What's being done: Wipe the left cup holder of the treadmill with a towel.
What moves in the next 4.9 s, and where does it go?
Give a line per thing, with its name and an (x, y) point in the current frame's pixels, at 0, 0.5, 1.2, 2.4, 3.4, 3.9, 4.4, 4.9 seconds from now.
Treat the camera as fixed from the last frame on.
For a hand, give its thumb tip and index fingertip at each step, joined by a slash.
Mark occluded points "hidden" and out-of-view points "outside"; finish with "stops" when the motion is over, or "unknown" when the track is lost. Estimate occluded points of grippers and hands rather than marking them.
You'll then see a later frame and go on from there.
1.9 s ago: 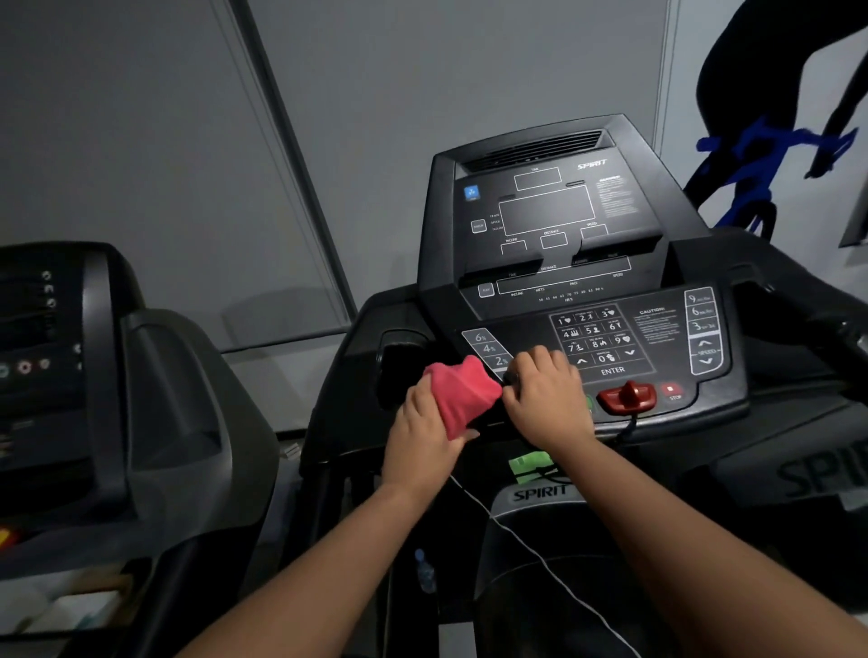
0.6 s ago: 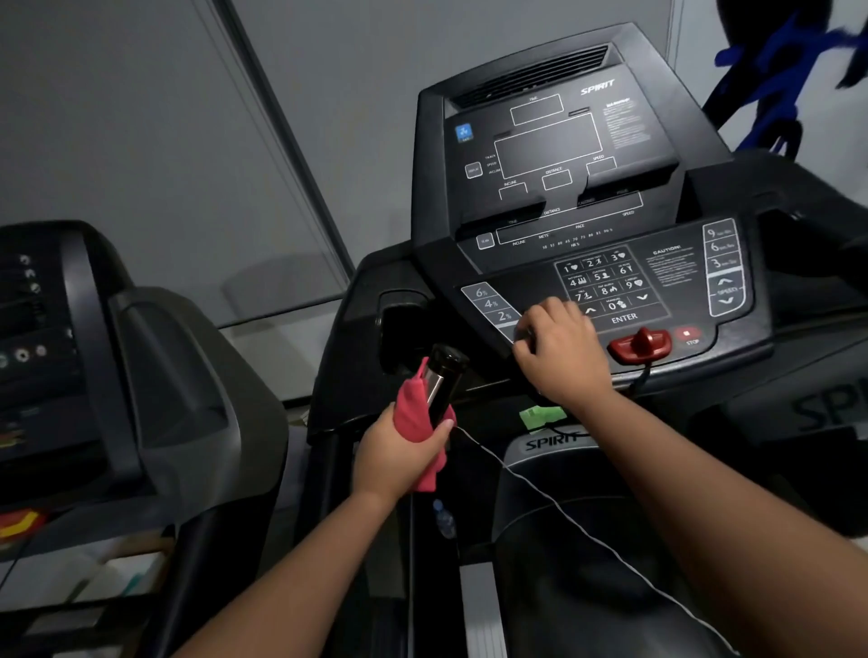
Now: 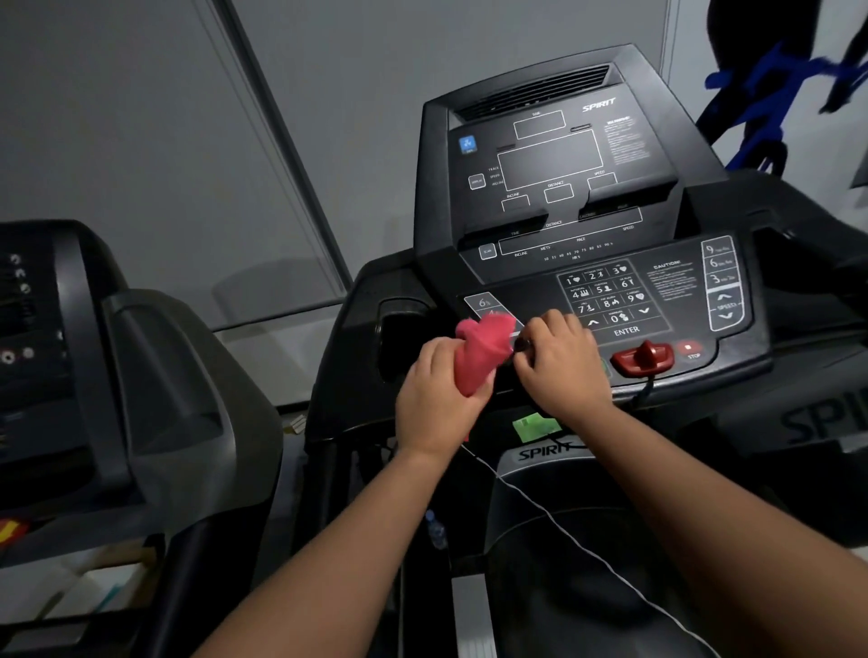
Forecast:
pink towel: (481, 351) (433, 419) (475, 349) (400, 490) (408, 457) (401, 485) (396, 451) (397, 457)
left hand: (491, 375)/(461, 349) (444, 445)/(416, 421) (483, 373)/(450, 345) (398, 496)/(407, 492) (411, 481)/(413, 460) (404, 493)/(404, 488) (409, 488)/(409, 447) (415, 492)/(400, 470)

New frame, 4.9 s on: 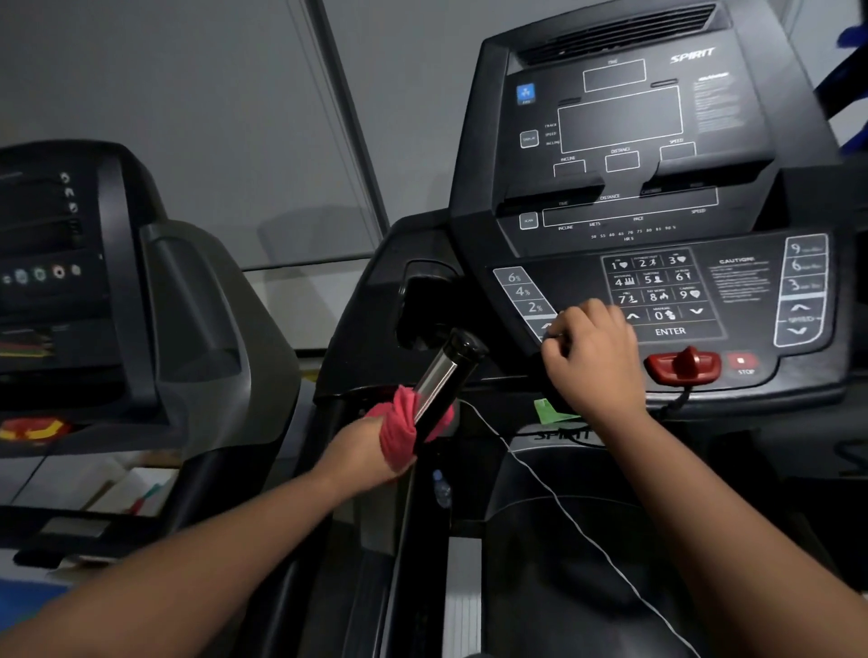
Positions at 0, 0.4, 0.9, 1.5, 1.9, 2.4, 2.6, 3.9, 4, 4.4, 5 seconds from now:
pink towel: (401, 423) (392, 432) (396, 423) (379, 421) (403, 401) (502, 325) (499, 370) (408, 448) (409, 445) (388, 426) (289, 525)
left hand: (414, 461)/(403, 436) (408, 447)/(421, 428) (430, 462)/(410, 415) (380, 389)/(408, 406) (402, 370)/(432, 396) (510, 349)/(489, 335) (502, 377)/(499, 372) (395, 436)/(402, 426) (394, 436)/(402, 422) (401, 464)/(396, 421) (335, 608)/(294, 505)

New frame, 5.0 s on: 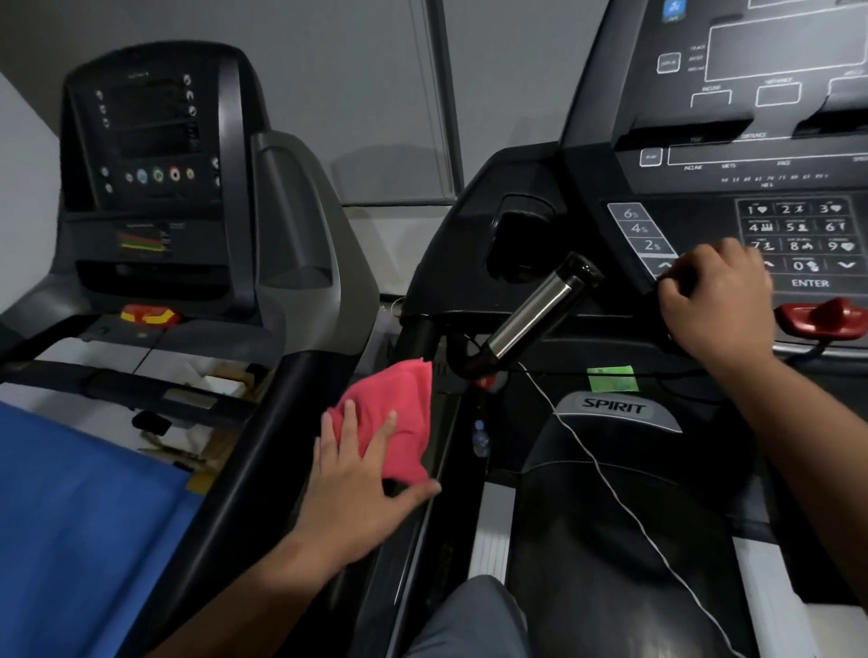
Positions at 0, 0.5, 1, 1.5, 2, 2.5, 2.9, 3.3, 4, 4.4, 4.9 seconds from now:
pink towel: (389, 415) (405, 368) (400, 410) (418, 346) (390, 425) (417, 343) (408, 365) (399, 387) (363, 373) (453, 268) (553, 228)
left hand: (436, 486)/(387, 403) (426, 381)/(373, 359) (408, 447)/(363, 388) (436, 350)/(391, 349) (406, 478)/(362, 405) (434, 353)/(385, 348) (425, 403)/(381, 378) (420, 417)/(361, 397) (367, 337)/(362, 366) (449, 226)/(449, 226) (583, 168)/(588, 177)
right hand: (668, 272)/(687, 268) (668, 273)/(691, 266) (672, 273)/(693, 269) (669, 274)/(692, 265) (666, 278)/(684, 265) (626, 311)/(633, 252) (630, 307)/(635, 254) (628, 305)/(634, 252) (632, 301)/(639, 251) (630, 297)/(634, 252) (548, 172)/(549, 80)

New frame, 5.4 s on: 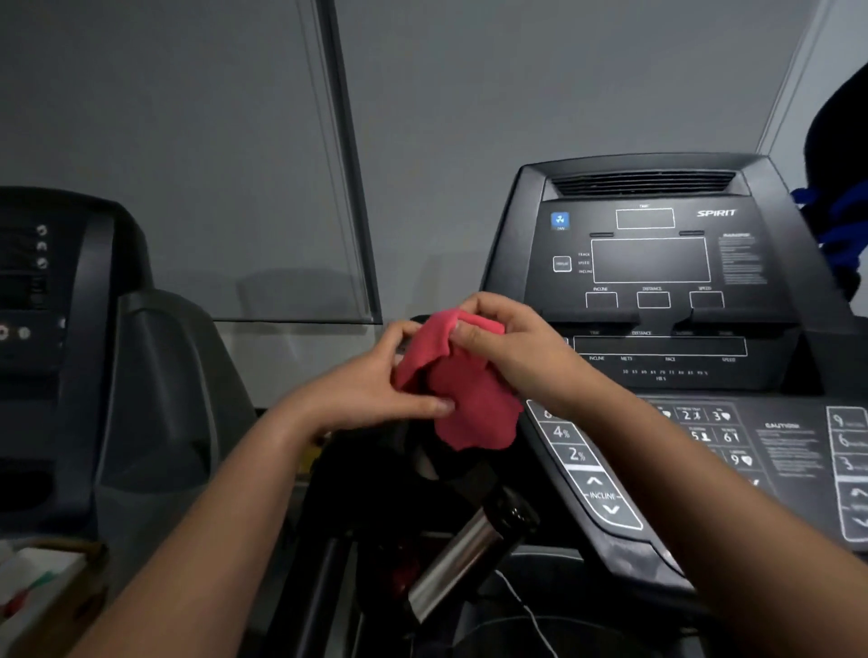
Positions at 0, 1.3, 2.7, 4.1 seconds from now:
pink towel: (464, 380) (399, 367) (425, 310) (415, 319)
left hand: (459, 405)/(442, 344) (373, 299)/(424, 314) (440, 308)/(441, 312) (432, 318)/(432, 305)
right hand: (439, 328)/(454, 337) (395, 270)/(398, 273) (548, 291)/(557, 311) (549, 293)/(557, 311)

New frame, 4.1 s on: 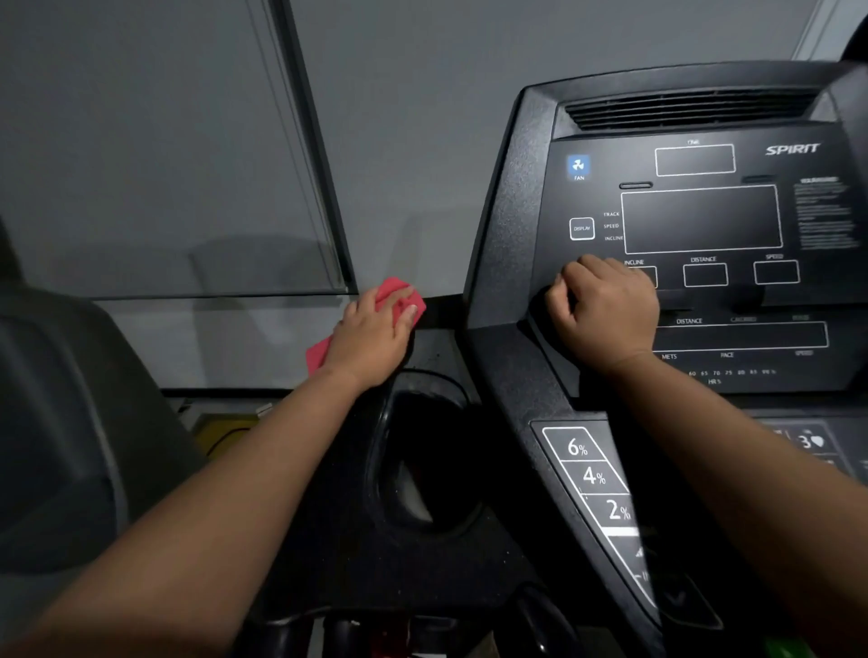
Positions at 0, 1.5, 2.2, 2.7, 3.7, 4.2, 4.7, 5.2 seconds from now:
pink towel: (387, 307) (398, 306) (408, 316) (415, 307) (400, 319) (396, 317) (400, 322) (398, 313)
left hand: (409, 306)/(407, 287) (448, 294)/(449, 295) (425, 326)/(426, 286) (448, 304)/(452, 281) (443, 355)/(448, 303) (448, 301)/(438, 290) (428, 349)/(448, 313) (451, 299)/(449, 284)

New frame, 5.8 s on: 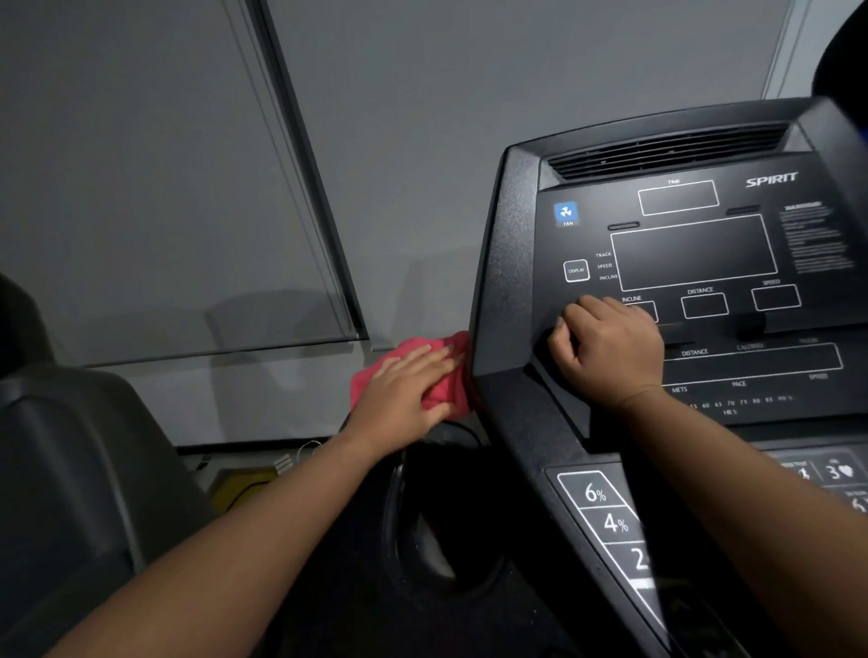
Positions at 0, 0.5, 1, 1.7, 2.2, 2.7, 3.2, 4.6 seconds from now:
pink towel: (414, 374) (418, 375) (442, 365) (440, 365) (410, 376) (414, 386) (416, 366) (409, 385)
left hand: (454, 404)/(456, 353) (466, 402)/(450, 331) (454, 380)/(443, 323) (453, 385)/(443, 324) (449, 412)/(452, 386) (444, 437)/(461, 427) (394, 393)/(430, 368) (433, 441)/(450, 428)

